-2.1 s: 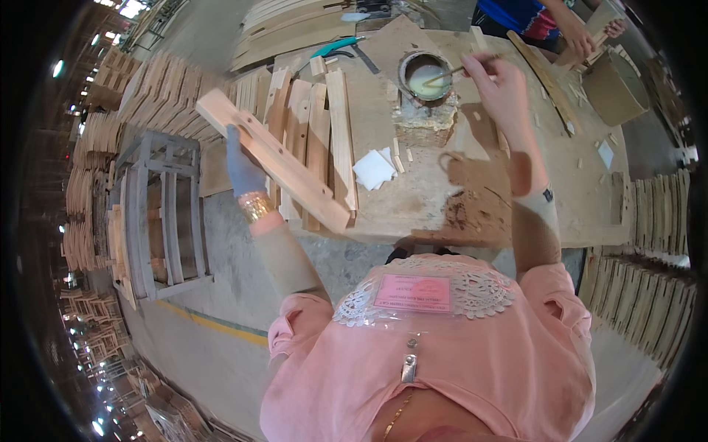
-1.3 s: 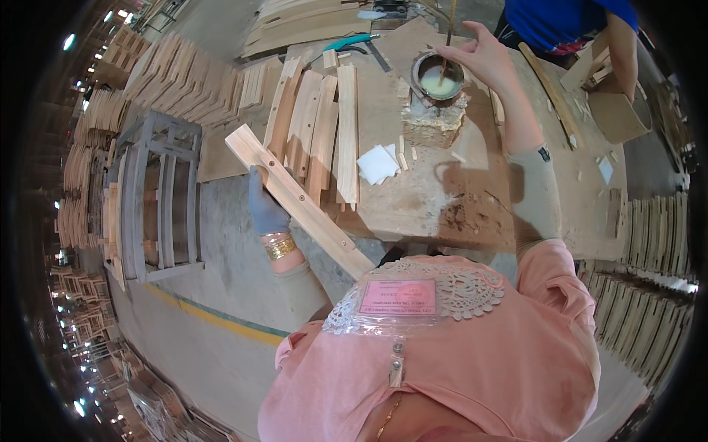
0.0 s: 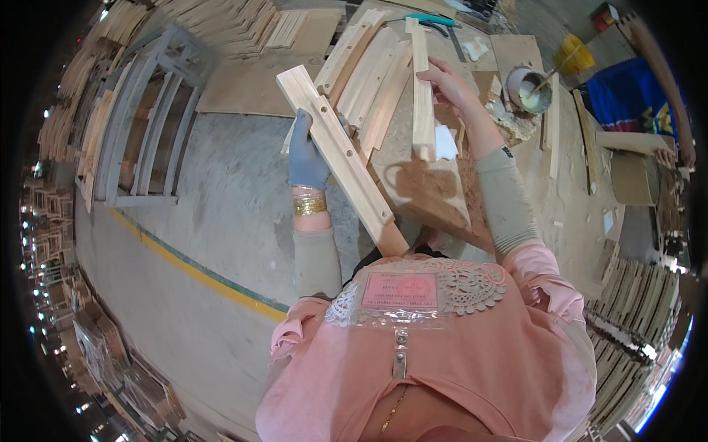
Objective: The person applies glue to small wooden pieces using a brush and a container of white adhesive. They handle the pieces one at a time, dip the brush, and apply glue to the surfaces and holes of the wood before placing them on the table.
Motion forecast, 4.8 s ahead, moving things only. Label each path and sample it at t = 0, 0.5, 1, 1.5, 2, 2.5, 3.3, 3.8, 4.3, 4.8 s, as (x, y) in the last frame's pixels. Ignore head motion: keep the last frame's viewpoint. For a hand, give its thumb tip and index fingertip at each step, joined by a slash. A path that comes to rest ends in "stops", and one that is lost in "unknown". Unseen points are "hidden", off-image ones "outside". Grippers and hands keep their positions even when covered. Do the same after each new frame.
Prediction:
thin glue brush: (548, 77) (548, 77) (548, 77) (548, 77) (548, 77) (548, 77) (548, 77) (547, 68) (559, 68) (569, 132)
drilled wooden rail: (343, 161) (297, 192) (270, 243) (288, 189) (519, 126) (551, 168) (533, 185) (529, 175) (532, 177) (529, 169)
drilled wooden rail: (387, 99) (387, 99) (389, 106) (385, 88) (592, 177) (596, 186) (566, 186) (562, 178) (565, 173) (561, 169)
left hand: (300, 112)/(323, 102) (240, 165)/(258, 149) (215, 230)/(230, 211) (223, 161)/(252, 138) (535, 143)/(527, 99) (567, 165)/(562, 110) (556, 163)/(537, 98) (548, 162)/(520, 89) (549, 179)/(536, 105) (546, 170)/(528, 96)
right hand: (419, 76)/(426, 59) (403, 82)/(418, 63) (395, 59)/(407, 60) (378, 40)/(395, 13) (561, 168)/(598, 123) (571, 175)/(596, 138) (551, 171)/(536, 124) (559, 67)/(561, 66) (563, 64)/(560, 66) (574, 130)/(565, 127)

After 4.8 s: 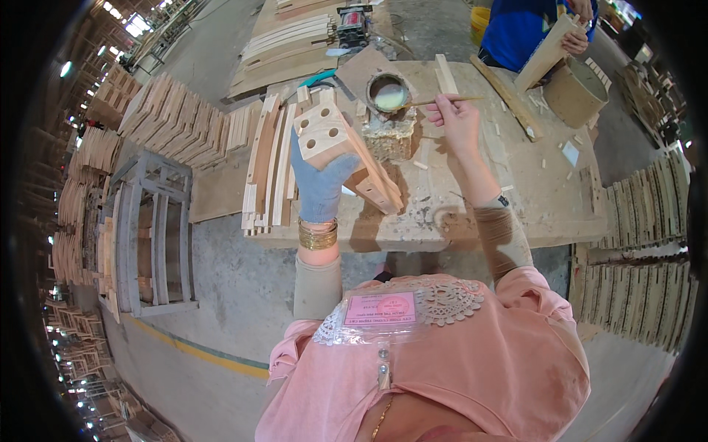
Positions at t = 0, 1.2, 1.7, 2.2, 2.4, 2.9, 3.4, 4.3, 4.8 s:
thin glue brush: (440, 101) (410, 18) (379, 21) (362, 25) (359, 22) (410, 15) (398, 68) (446, 12) (361, 31)
drilled wooden rail: (350, 166) (387, 159) (387, 158) (388, 158) (389, 157) (382, 158) (357, 167) (377, 159) (382, 158)
drilled wooden rail: (356, 149) (387, 135) (386, 134) (388, 134) (389, 134) (381, 136) (356, 146) (375, 137) (382, 136)
left hand: (357, 157)/(321, 114) (411, 146)/(371, 103) (413, 147)/(373, 105) (413, 146)/(376, 106) (414, 146)/(376, 105) (405, 148)/(365, 107) (373, 156)/(329, 116) (400, 149)/(358, 110) (410, 147)/(369, 105)
right hand: (439, 96)/(434, 99) outside outside/(398, 10) outside/(400, 10) outside/(402, 6) outside/(403, 2) (388, 75)/(397, 79) outside/(451, 3) outside/(372, 14)

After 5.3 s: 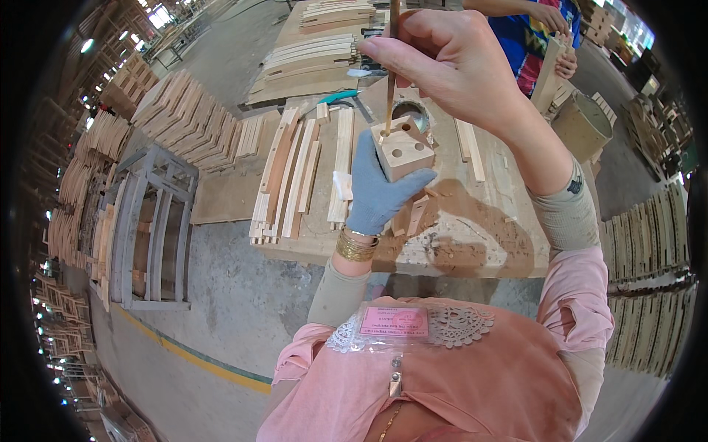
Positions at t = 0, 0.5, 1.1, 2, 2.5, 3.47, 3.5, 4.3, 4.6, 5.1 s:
thin glue brush: (393, 61) (415, 48) (415, 103) (464, 90) (466, 77) (467, 64) (467, 60) (436, 114) (459, 113) (460, 79)
drilled wooden rail: (406, 181) (405, 182) (390, 186) (397, 184) (403, 184) (403, 186) (401, 183) (389, 186) (391, 184) (405, 180)
drilled wooden rail: (408, 160) (408, 161) (391, 166) (397, 163) (402, 162) (401, 164) (400, 161) (390, 166) (393, 164) (404, 160)
left hand: (434, 174)/(398, 131) (434, 174)/(398, 130) (411, 175)/(369, 134) (416, 171)/(379, 130) (428, 171)/(390, 131) (427, 172)/(387, 134) (425, 171)/(385, 134) (408, 172)/(367, 131) (410, 169)/(371, 127) (431, 167)/(391, 130)
right hand: (380, 40)/(420, 61) outside/(435, 29) (407, 106)/(414, 109) (474, 80)/(466, 88) (480, 31)/(478, 54) (491, 19)/(486, 40) (489, 22)/(483, 41) (428, 110)/(431, 115) (466, 101)/(458, 110) (480, 30)/(473, 52)

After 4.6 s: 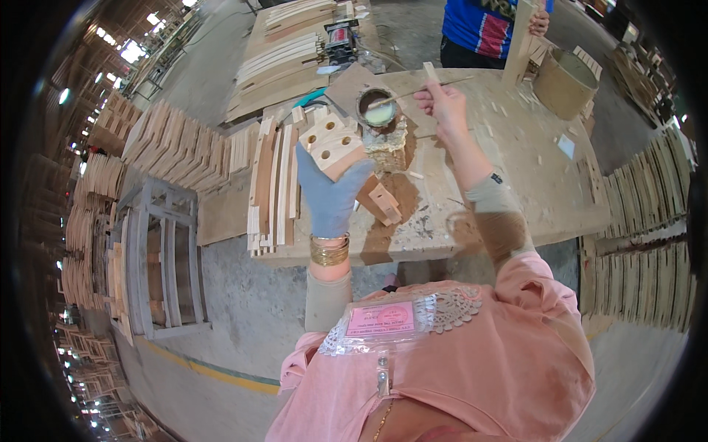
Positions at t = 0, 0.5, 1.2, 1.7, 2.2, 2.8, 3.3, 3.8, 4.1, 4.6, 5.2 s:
thin glue brush: (423, 92) (382, 60) (321, 72) (416, 32) (428, 103) (396, 107) (399, 110) (400, 111) (403, 110) (411, 119) (418, 114)
drilled wooden rail: (355, 180) (366, 174) (368, 173) (362, 177) (349, 179) (290, 223) (320, 186) (305, 199) (302, 186) (287, 193) (297, 166)
drilled wooden rail: (353, 160) (361, 154) (363, 152) (357, 156) (353, 161) (287, 203) (326, 169) (310, 177) (306, 167) (287, 172) (308, 150)
left hand: (370, 161)/(325, 128) (389, 155)/(343, 127) (392, 153)/(345, 125) (383, 160)/(339, 132) (353, 173)/(326, 146) (208, 242)/(220, 207) (315, 177)/(294, 153) (333, 208)/(310, 180) (342, 196)/(313, 176) (241, 190)/(260, 161) (234, 168)/(254, 148)
right hand: (427, 78)/(422, 89) (387, 3)/(391, 27) (302, 66)/(354, 73) outside (430, 98)/(426, 100) (391, 108)/(392, 108) (392, 110)/(393, 110) (395, 110)/(396, 109) (403, 108)/(405, 107) (405, 117)/(403, 118) (432, 110)/(426, 115)

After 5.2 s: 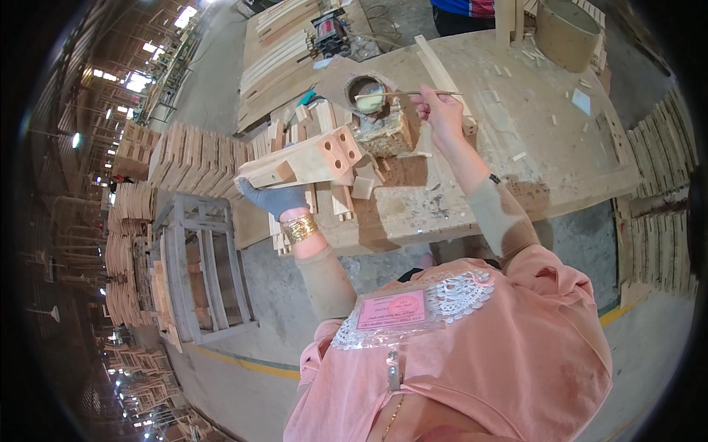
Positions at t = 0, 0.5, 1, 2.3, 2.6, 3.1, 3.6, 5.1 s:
thin glue brush: (409, 93) (408, 91) (409, 88) (372, 96) (376, 98) (402, 66) (383, 86) (376, 90)
drilled wooden rail: (300, 166) (292, 163) (292, 164) (289, 168) (288, 167) (281, 169) (284, 174) (294, 169)
drilled wooden rail: (308, 149) (303, 147) (303, 148) (299, 153) (298, 152) (291, 153) (294, 158) (302, 154)
left hand: (240, 180)/(256, 157) (237, 188)/(255, 163) (244, 191)/(260, 166) (241, 191)/(259, 165) (238, 191)/(254, 167) (234, 194)/(252, 171) (234, 201)/(250, 180) (242, 193)/(258, 170)
right hand: (422, 86)/(419, 91) (414, 83)/(410, 86) (423, 81)/(420, 85) (362, 94)/(359, 95) (364, 98)/(362, 97) (402, 62)/(399, 59) (380, 88)/(382, 89) (388, 73)/(383, 74)

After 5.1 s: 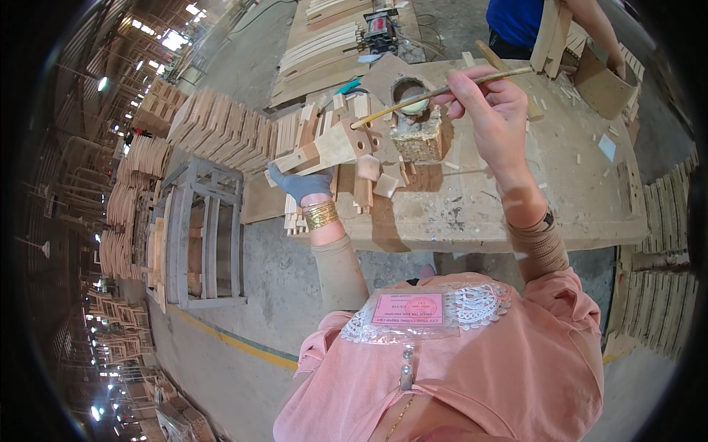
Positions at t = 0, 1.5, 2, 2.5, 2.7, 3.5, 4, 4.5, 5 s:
thin glue brush: (437, 92) (429, 95) (450, 102) (455, 95) (449, 92) (439, 113) (453, 114) (443, 88) (438, 96)
drilled wooden rail: (325, 151) (316, 153) (311, 152) (316, 148) (315, 149) (319, 152) (318, 149) (312, 151) (307, 158)
drilled wooden rail: (336, 139) (329, 138) (325, 138) (330, 134) (329, 134) (331, 137) (331, 135) (325, 137) (319, 142)
left hand: (269, 163)/(289, 145) (260, 169)/(280, 152) (257, 172)/(277, 155) (261, 169)/(284, 150) (261, 170)/(282, 152) (261, 169)/(283, 149) (260, 166)/(281, 147) (257, 170)/(276, 154) (252, 174)/(270, 154)
right hand: (452, 79)/(446, 79) (428, 96)/(431, 97) (456, 94)/(453, 100) (474, 89)/(470, 91) (481, 79)/(471, 81) (428, 112)/(425, 114) (444, 108)/(441, 113) (442, 87)/(441, 84) (435, 96)/(438, 97)

